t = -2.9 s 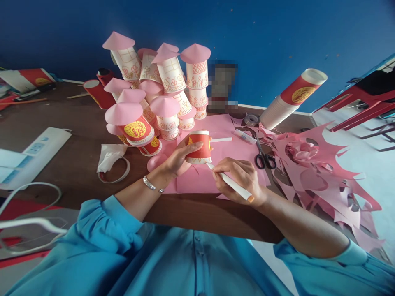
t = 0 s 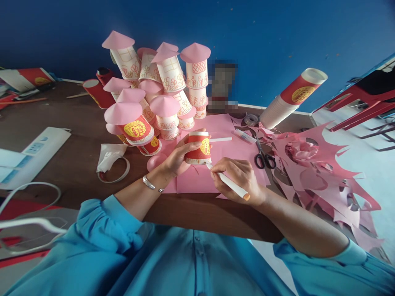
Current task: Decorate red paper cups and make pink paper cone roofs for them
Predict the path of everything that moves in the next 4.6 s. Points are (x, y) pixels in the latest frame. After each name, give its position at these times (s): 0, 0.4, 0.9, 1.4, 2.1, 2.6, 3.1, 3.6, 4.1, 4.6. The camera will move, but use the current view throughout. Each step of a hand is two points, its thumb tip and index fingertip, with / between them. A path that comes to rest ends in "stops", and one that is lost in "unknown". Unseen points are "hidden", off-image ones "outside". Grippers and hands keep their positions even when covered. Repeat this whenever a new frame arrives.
red paper cup with gold emblem: (198, 148) (198, 148) (198, 148) (198, 148) (197, 145) (200, 143) (198, 142) (201, 145) (212, 137) (212, 135)
white marker with orange end: (230, 183) (232, 181) (229, 181) (232, 183) (230, 185) (230, 186) (233, 169) (228, 149) (237, 141) (236, 143)
left hand: (201, 143)/(206, 133) (200, 143)/(205, 132) (200, 144)/(204, 130) (200, 143)/(205, 130) (200, 140)/(205, 134) (197, 139)/(201, 136) (193, 137)/(198, 135) (197, 139)/(207, 135) (206, 145)/(212, 134) (204, 150)/(210, 132)
right hand: (215, 171)/(214, 176) (218, 171)/(216, 175) (216, 169)/(214, 175) (217, 172)/(215, 177) (214, 173)/(213, 178) (215, 173)/(213, 178) (217, 164)/(213, 158) (207, 167)/(219, 135) (213, 157)/(229, 129) (213, 163)/(229, 128)

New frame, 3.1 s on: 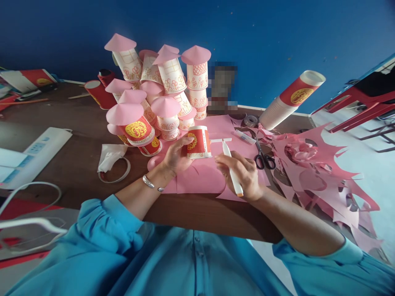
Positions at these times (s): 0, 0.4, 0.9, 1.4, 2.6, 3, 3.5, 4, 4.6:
red paper cup with gold emblem: (198, 142) (202, 146) (212, 138) (212, 136) (207, 130) (212, 134) (209, 137) stops
white marker with orange end: (233, 169) (228, 149) (237, 142) (235, 144) (233, 148) (239, 148) (233, 152) stops
left hand: (193, 138)/(198, 135) (197, 140)/(207, 136) (207, 146)/(212, 135) (205, 151)/(210, 132) unknown
right hand: (217, 164)/(213, 159) (207, 167)/(219, 136) (213, 158)/(229, 130) (213, 164)/(229, 128) (224, 146)/(221, 139) (224, 150)/(228, 134) (215, 158)/(221, 140) stops

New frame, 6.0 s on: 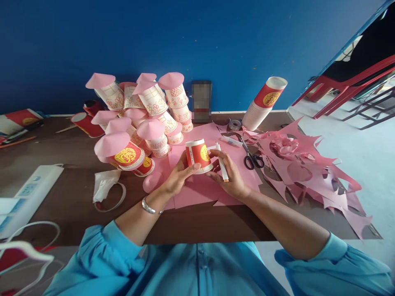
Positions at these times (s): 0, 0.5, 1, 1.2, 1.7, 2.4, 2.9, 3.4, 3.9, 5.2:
red paper cup with gold emblem: (199, 156) (198, 158) (193, 155) (193, 155) (194, 156) (194, 154) stops
white marker with orange end: (222, 164) (220, 165) (221, 166) (226, 169) (236, 171) (211, 173) (213, 174) (216, 170) (219, 168) (222, 170)
right hand: (206, 173)/(209, 153) (208, 172)/(207, 155) (210, 168)/(207, 156) (216, 167)/(208, 154) (220, 165)/(218, 162) (201, 164)/(196, 165) (203, 163)/(197, 163) (206, 161)/(200, 161) (208, 159)/(203, 161) (211, 162)/(206, 164)

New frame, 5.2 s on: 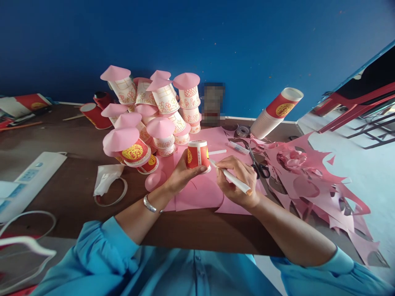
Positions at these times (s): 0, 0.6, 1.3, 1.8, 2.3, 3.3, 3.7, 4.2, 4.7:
white marker with orange end: (231, 178) (214, 185) (213, 183) (213, 184) (217, 183) (225, 181) stops
right hand: (220, 168)/(216, 169) (207, 175)/(203, 174) (207, 173)/(202, 173) (206, 176)/(201, 177) (210, 174)/(204, 174) (216, 169)/(212, 172) stops

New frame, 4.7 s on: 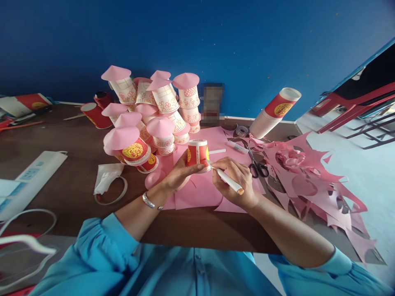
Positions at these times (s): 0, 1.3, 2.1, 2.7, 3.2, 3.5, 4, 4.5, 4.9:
white marker with orange end: (226, 178) (223, 180) (223, 181) (224, 182) (225, 185) (217, 183) (219, 182) (224, 178) (226, 177)
right hand: (216, 167)/(211, 170) (212, 169)/(207, 167) (213, 171)/(209, 174) (216, 170)/(211, 173) (214, 173)/(207, 172) (208, 174)/(203, 173) (211, 171)/(206, 170) (215, 167)/(209, 167) (216, 167)/(210, 165)

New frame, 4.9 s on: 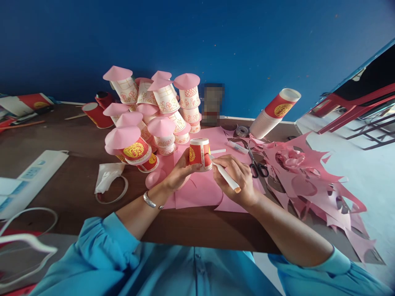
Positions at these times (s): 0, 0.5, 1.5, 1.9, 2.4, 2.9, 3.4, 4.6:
white marker with orange end: (226, 176) (226, 176) (225, 152) (229, 151) (232, 147) (228, 153) (227, 183) (223, 179)
left hand: (203, 163)/(205, 156) (202, 163)/(205, 154) (196, 164)/(207, 152) (205, 167)/(202, 148) (198, 160)/(207, 151) (202, 166)/(204, 154) (208, 168)/(203, 154) (210, 171)/(203, 157)
right hand: (216, 166)/(210, 165) (217, 166)/(211, 165) (209, 180)/(217, 143) (203, 175)/(218, 142) (205, 176)/(222, 139) (203, 186)/(225, 139) (215, 174)/(210, 166) (212, 172)/(211, 168)

